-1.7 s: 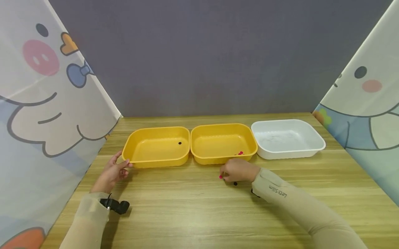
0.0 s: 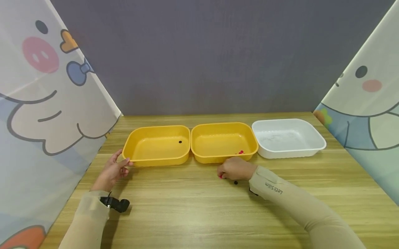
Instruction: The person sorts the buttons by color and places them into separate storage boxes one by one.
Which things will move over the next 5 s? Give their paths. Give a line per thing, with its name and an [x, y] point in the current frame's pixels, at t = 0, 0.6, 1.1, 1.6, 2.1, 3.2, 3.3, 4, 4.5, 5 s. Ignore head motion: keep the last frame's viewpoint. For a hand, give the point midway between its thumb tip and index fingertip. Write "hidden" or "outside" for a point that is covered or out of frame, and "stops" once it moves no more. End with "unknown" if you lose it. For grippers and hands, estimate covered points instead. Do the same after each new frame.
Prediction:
pink button: [221, 176] [223, 178] [224, 179] [225, 175] [224, 170] [230, 154] [231, 152] [241, 141] [245, 139] [244, 139]
right hand: [222, 182] [224, 180] [225, 180] [227, 177] [226, 173] [233, 156] [235, 155] [245, 144] [248, 141] [248, 141]

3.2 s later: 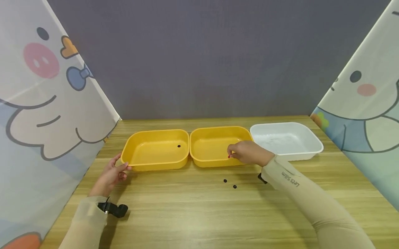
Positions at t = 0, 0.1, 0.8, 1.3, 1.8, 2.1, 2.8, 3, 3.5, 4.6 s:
pink button: [229, 157] [230, 155] [240, 145] [243, 142] [243, 142] [242, 145] [241, 150] [242, 154] stops
right hand: [232, 160] [233, 158] [243, 147] [246, 144] [246, 145] [245, 147] [244, 150] [244, 150] [242, 155] [238, 186]

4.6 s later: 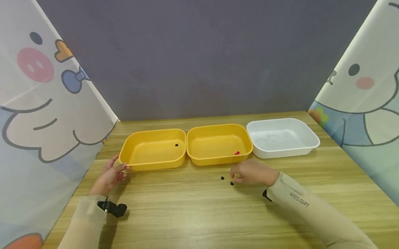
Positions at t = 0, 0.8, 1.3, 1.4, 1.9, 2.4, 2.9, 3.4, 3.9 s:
black button: [232, 183] [232, 183] [232, 183] [232, 183] [232, 183] [235, 177] [238, 165] [254, 142] [260, 134]
right hand: [234, 183] [236, 187] [238, 187] [238, 187] [238, 188] [241, 181] [242, 170] [258, 145] [265, 137]

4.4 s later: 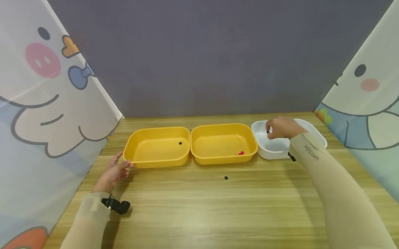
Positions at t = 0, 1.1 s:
black button: [268, 131] [265, 143]

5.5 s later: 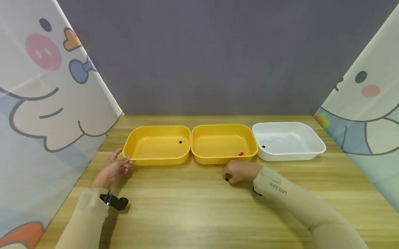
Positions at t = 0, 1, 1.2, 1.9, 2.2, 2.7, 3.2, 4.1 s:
black button: [227, 179] [226, 180] [226, 179] [226, 180] [230, 180] [237, 172] [253, 157] [273, 137]
right hand: [231, 184] [231, 183] [231, 183] [232, 185] [235, 184] [242, 177] [257, 160] [278, 141]

